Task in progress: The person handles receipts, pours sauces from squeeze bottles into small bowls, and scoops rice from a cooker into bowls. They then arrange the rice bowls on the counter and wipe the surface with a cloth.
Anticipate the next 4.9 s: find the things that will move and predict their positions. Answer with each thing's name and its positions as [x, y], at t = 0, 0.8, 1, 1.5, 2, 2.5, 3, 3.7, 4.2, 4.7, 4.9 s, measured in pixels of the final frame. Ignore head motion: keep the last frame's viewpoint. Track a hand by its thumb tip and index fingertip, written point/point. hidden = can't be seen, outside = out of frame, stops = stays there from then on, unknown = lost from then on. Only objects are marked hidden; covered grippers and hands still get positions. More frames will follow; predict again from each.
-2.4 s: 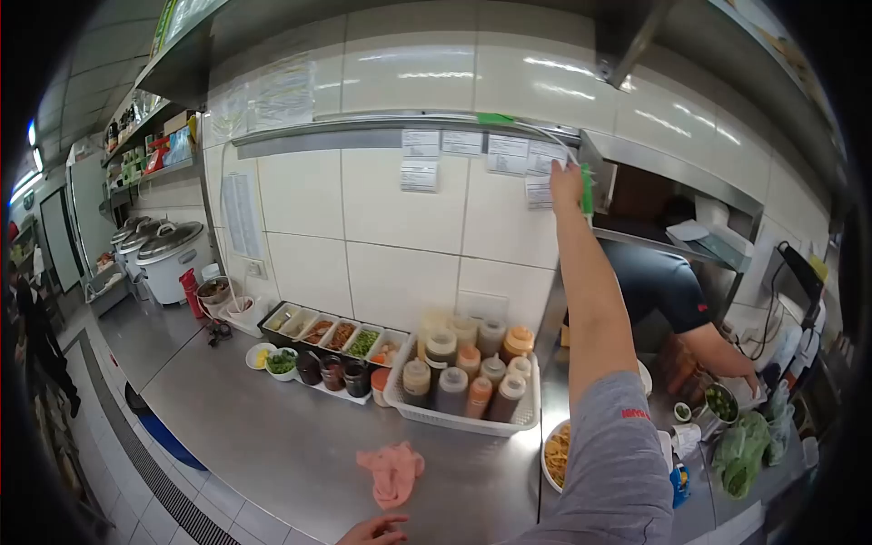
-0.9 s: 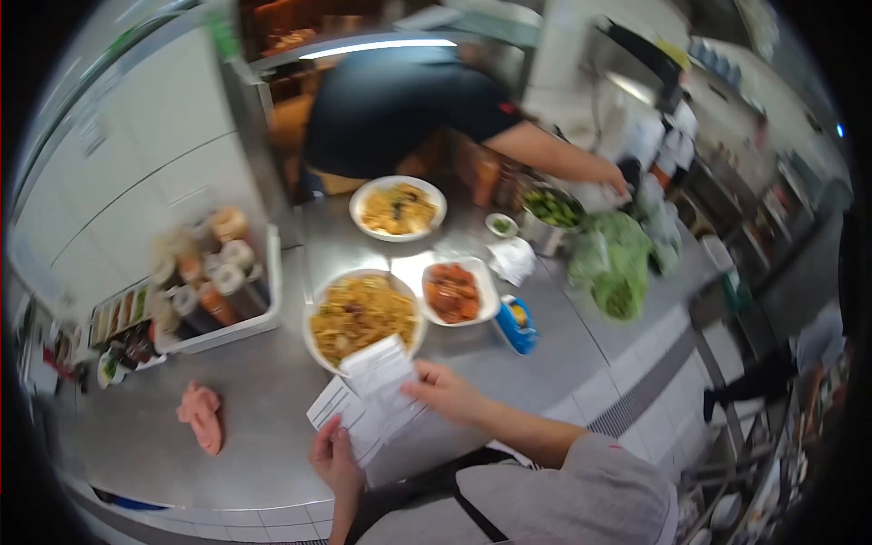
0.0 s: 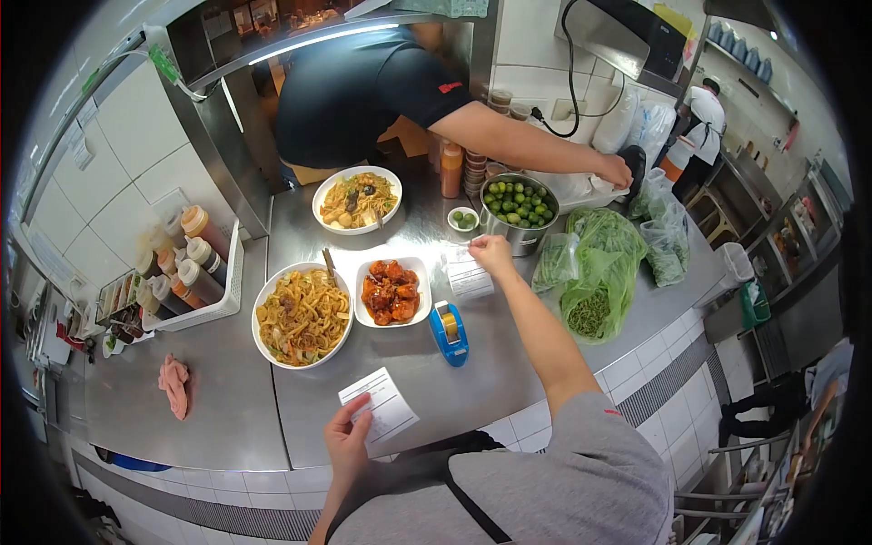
white paper receipt: [466, 266] [501, 277] [501, 277] hidden hidden hidden hidden hidden hidden hidden hidden
white paper receipt: [379, 405] [490, 211] [492, 239] [499, 272] stops
white paper receipt: hidden hidden hidden hidden hidden hidden [651, 3] [636, 301] [602, 291] [570, 333] [565, 347]
white paper receipt: hidden hidden hidden hidden hidden hidden hidden [584, 255] [576, 317] [552, 354] [546, 368]
small white sauce bowl: hidden hidden hidden hidden hidden hidden hidden hidden [660, 181] [660, 181] [631, 165]
left hand: [369, 414]/[366, 397] [471, 392]/[465, 363] [463, 400]/[455, 372] [463, 412]/[456, 386] [475, 457]/[480, 444] [488, 432]/[483, 417] [572, 357]/[561, 346] [609, 281]/[586, 258] [584, 322]/[581, 307] [566, 347]/[560, 337] [560, 362]/[554, 352]
right hand: [471, 249]/[472, 245] [503, 211]/[501, 205] [500, 231]/[497, 225] [508, 261]/[516, 253] [528, 384]/[537, 396] [598, 261]/[599, 248] [674, 4]/outside [642, 278]/[632, 277] [620, 284]/[612, 269] [583, 186]/[580, 178] [589, 175]/[586, 172]

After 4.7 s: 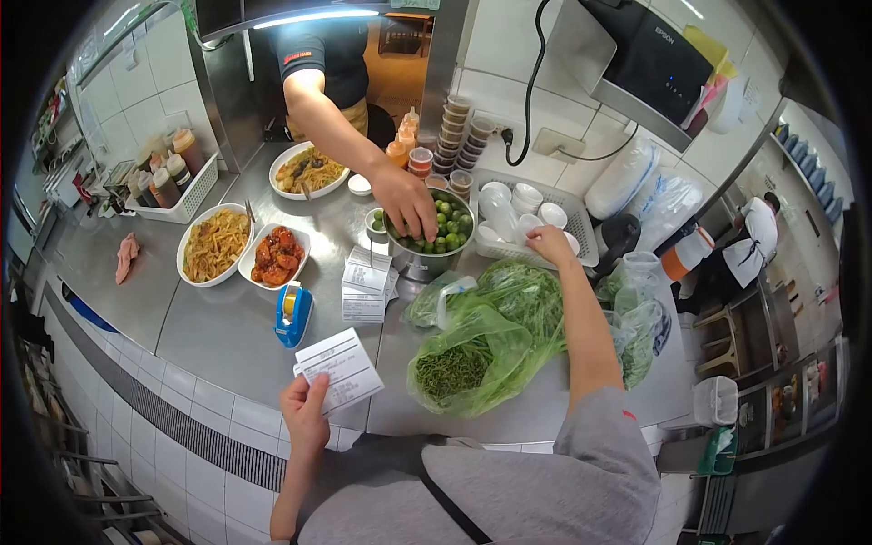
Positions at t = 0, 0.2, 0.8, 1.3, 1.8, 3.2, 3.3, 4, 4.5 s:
white paper receipt: [341, 368] [333, 379] [286, 408] [156, 423] [95, 431] [48, 262] [51, 251] [94, 163] [111, 56]
white paper receipt: [300, 372] [292, 382] [256, 418] [145, 436] hidden [48, 299] [51, 294] [66, 269] [67, 271]
small white sauce bowl: hidden hidden hidden [194, 327] [158, 231] [158, 231] [158, 231] hidden hidden
small white sauce bowl: [552, 215] [549, 214] [536, 227] [174, 322] [157, 246] [166, 255] stops
left hand: [321, 376]/[328, 365] [312, 387]/[318, 376] [274, 417]/[281, 406] [151, 431]/[156, 423] [92, 439]/[95, 434] [45, 299]/[49, 296] [48, 292]/[51, 290] [62, 267]/[66, 266] [63, 269]/[67, 269]
right hand: [531, 236]/[533, 226] [539, 224]/[539, 220] [539, 245]/[547, 240] [178, 340]/[180, 336] [148, 270]/[151, 265] [48, 259]/[50, 258] [51, 248]/[53, 247] [94, 165]/[98, 163] [113, 46]/[116, 43]

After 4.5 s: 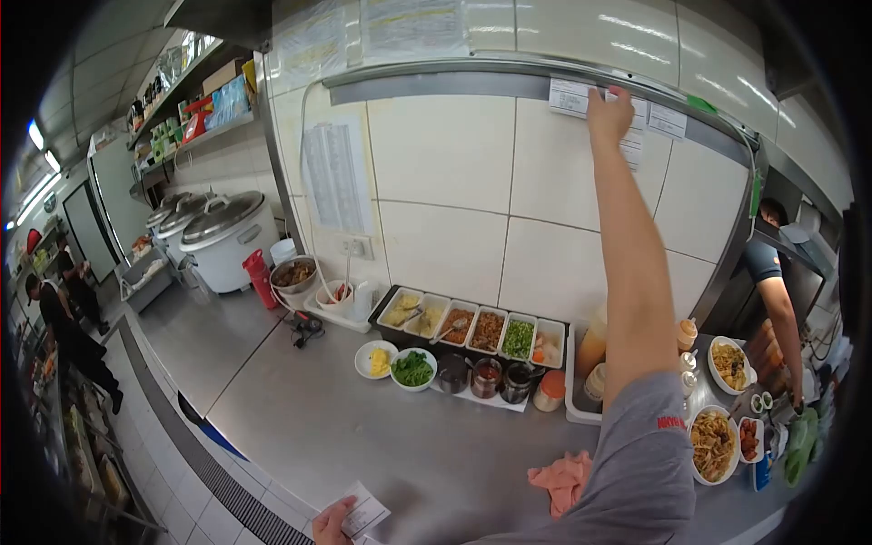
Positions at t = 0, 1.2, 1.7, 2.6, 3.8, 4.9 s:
white paper receipt: [360, 511] [107, 457] [74, 442] hidden hidden hidden
left hand: [339, 506]/[349, 501] [97, 454]/[94, 445] [70, 448]/[70, 447] unknown
right hand: [606, 87]/[616, 91] [112, 446]/[114, 445] [73, 432]/[73, 434] unknown

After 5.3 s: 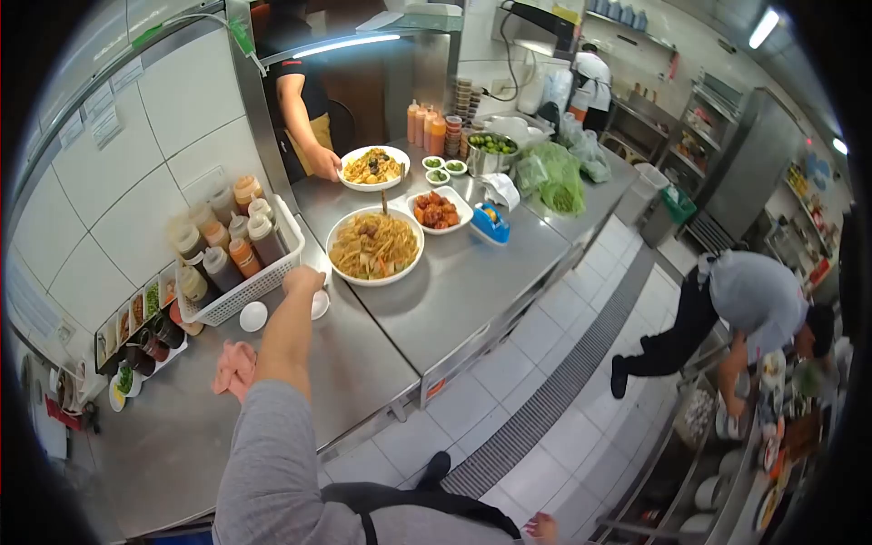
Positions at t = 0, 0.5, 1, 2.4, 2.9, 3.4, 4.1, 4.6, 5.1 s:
small food scrap: [324, 279] [275, 280] [154, 460] hidden hidden hidden hidden hidden hidden
clear round plastic lid: hidden hidden hidden hidden hidden [511, 127] [511, 127] [542, 111] [640, 218]
left hand: [316, 278]/[307, 278] [272, 292]/[276, 289] [160, 479]/[161, 470] [219, 510]/[224, 508] [344, 502]/[348, 486] [569, 409]/[577, 393] [567, 249]/[565, 241] [589, 210]/[583, 204] [609, 221]/[611, 212]
right hand: [541, 512]/[538, 513] [516, 467]/[513, 467] [470, 424]/[471, 421] [362, 495]/[364, 494] [469, 476]/[472, 470] [558, 392]/[559, 392] [572, 163]/[573, 162] [554, 118]/[555, 114] [641, 220]/[644, 223]

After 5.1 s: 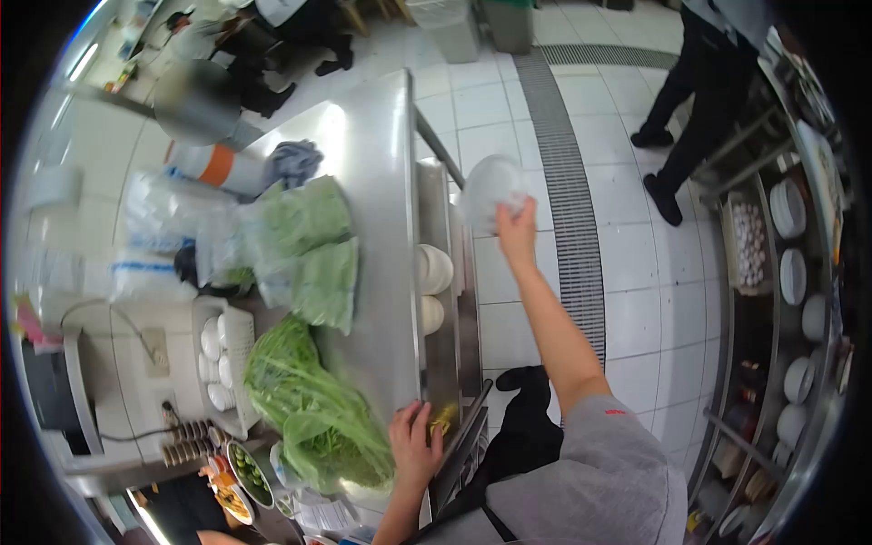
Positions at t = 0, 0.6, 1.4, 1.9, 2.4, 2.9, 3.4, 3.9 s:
small white sauce bowl: hidden hidden [213, 339] [219, 502] outside outside stops
clear round plastic lid: [493, 195] [432, 176] hidden hidden hidden hidden hidden hidden
left hand: [439, 429]/[428, 408] [446, 426]/[430, 407] outside/[349, 543] outside outside outside outside outside
right hand: [500, 207]/[512, 195] [420, 200]/[422, 192] [228, 336]/[228, 327] [224, 503]/[218, 496] outside outside outside outside

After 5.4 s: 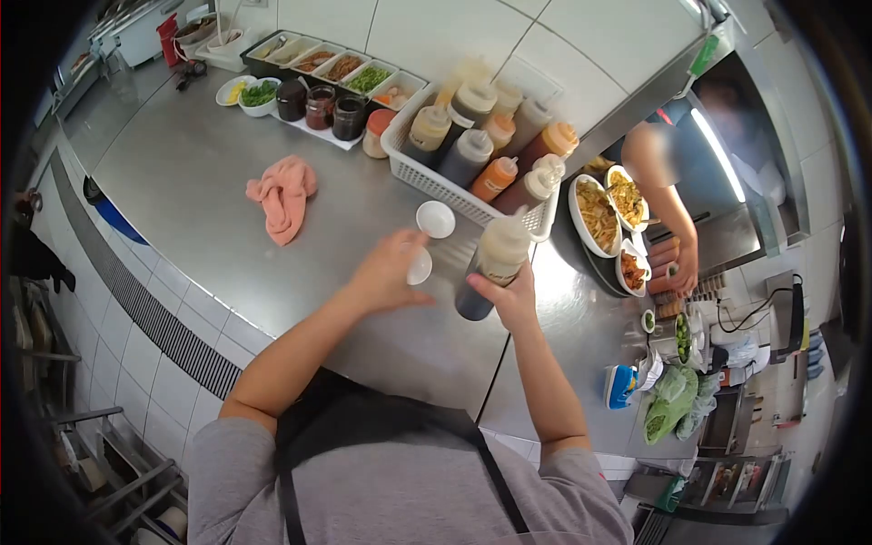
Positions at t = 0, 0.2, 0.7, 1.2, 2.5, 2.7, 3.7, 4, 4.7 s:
squeeze bottle of dark sauce: [490, 268] [464, 281] [477, 259] [481, 259] [577, 110] [548, 114] [518, 164] stops
left hand: [431, 301]/[426, 233] [411, 292]/[396, 238] [414, 287]/[403, 242] stops
right hand: [470, 282]/[493, 236] [461, 301]/[473, 258] [468, 262]/[458, 242] [470, 262]/[461, 243] [567, 100]/[607, 89] [542, 103]/[581, 85] [512, 158]/[523, 148] [511, 159]/[523, 148] [596, 129]/[596, 130]

